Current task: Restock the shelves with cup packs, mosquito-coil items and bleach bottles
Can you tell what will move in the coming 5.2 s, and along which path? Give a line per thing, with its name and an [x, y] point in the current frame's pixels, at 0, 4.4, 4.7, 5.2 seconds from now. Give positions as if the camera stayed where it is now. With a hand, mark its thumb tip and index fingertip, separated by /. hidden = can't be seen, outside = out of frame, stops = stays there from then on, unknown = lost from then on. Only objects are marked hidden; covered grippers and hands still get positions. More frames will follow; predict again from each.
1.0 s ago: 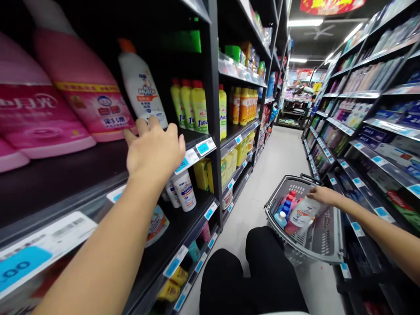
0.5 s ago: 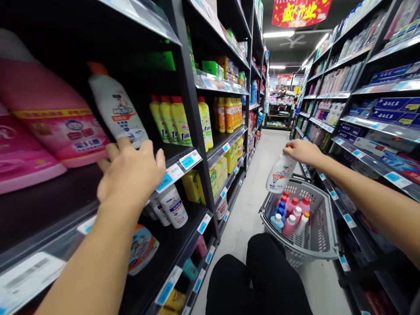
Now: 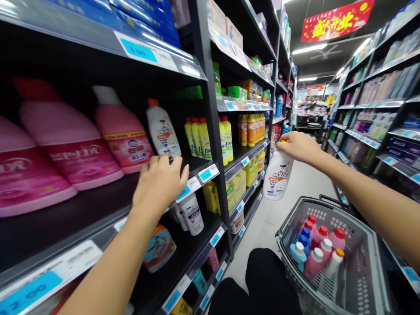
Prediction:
white cleaner bottle with orange cap: [278, 171] [168, 134] hidden hidden
white cleaner bottle with orange cap: [334, 262] [334, 262] [334, 262] [329, 255]
right hand: [279, 144]/[281, 147] [314, 212]/[314, 219] [321, 227]/[322, 229] [330, 244]/[334, 245]

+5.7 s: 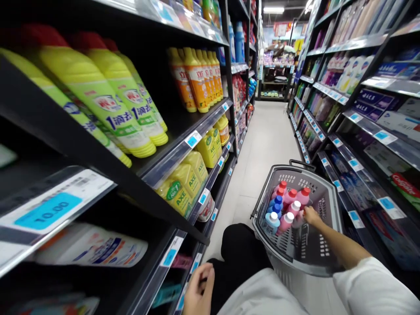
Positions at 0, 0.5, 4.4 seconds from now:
white cleaner bottle with orange cap: [299, 218] [306, 207] hidden
left hand: [212, 268]/[210, 265] [233, 252]/[234, 250] outside
right hand: [306, 214]/[303, 213] [316, 198]/[308, 194] outside

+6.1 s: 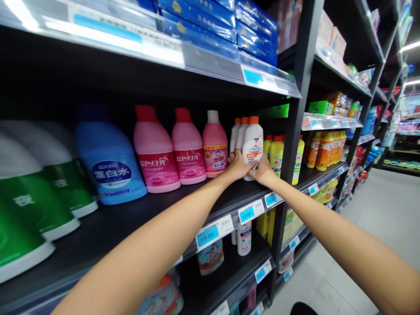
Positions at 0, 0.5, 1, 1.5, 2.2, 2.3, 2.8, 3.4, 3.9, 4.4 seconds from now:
pink bleach bottle with white cap: hidden outside outside outside outside outside outside outside [281, 224] [227, 153]
left hand: [256, 163]/[243, 155] [262, 153]/[255, 141] unknown
right hand: [245, 169]/[254, 154] [309, 225]/[300, 205] outside outside outside outside outside [390, 265]/[377, 269] [281, 221]/[268, 192] [224, 153]/[227, 148]

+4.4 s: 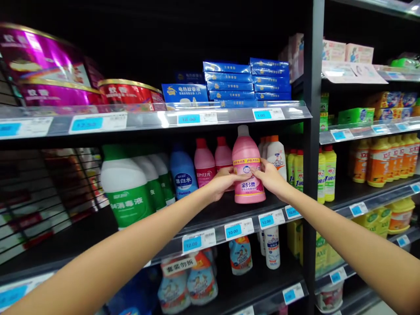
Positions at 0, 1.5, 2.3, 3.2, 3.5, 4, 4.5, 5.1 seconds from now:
left hand: [255, 177]/[250, 172] [254, 177]/[248, 169] [252, 176]/[248, 168] [251, 173]/[240, 160] unknown
right hand: [246, 168]/[249, 164] [250, 188]/[252, 165] [249, 190]/[251, 167] [338, 226]/[332, 216] outside unknown

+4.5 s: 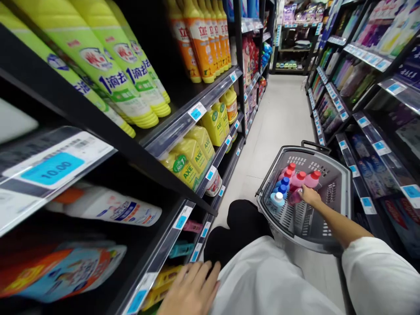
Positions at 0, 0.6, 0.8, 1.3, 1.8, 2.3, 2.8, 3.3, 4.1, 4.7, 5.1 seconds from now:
pink bleach bottle with white cap: [296, 195] [313, 185] [299, 192] hidden hidden hidden hidden hidden hidden hidden hidden
left hand: [214, 275]/[222, 260] [237, 234]/[240, 227] [240, 227]/[237, 211] unknown
right hand: [300, 192]/[302, 190] [325, 168]/[326, 167] [322, 159]/[322, 156] unknown

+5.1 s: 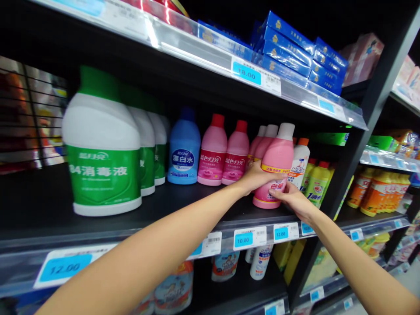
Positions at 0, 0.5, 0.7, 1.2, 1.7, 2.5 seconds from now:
pink bleach bottle with white cap: [274, 169] [273, 168] [272, 169] [272, 167] [270, 167] [303, 218]
left hand: [289, 178]/[280, 168] [288, 177]/[277, 163] [287, 177]/[275, 162] [285, 175]/[268, 160] unknown
right hand: [268, 190]/[268, 180] [266, 189]/[271, 181] [266, 188]/[274, 182] [266, 187]/[275, 179] [270, 188]/[278, 177] outside

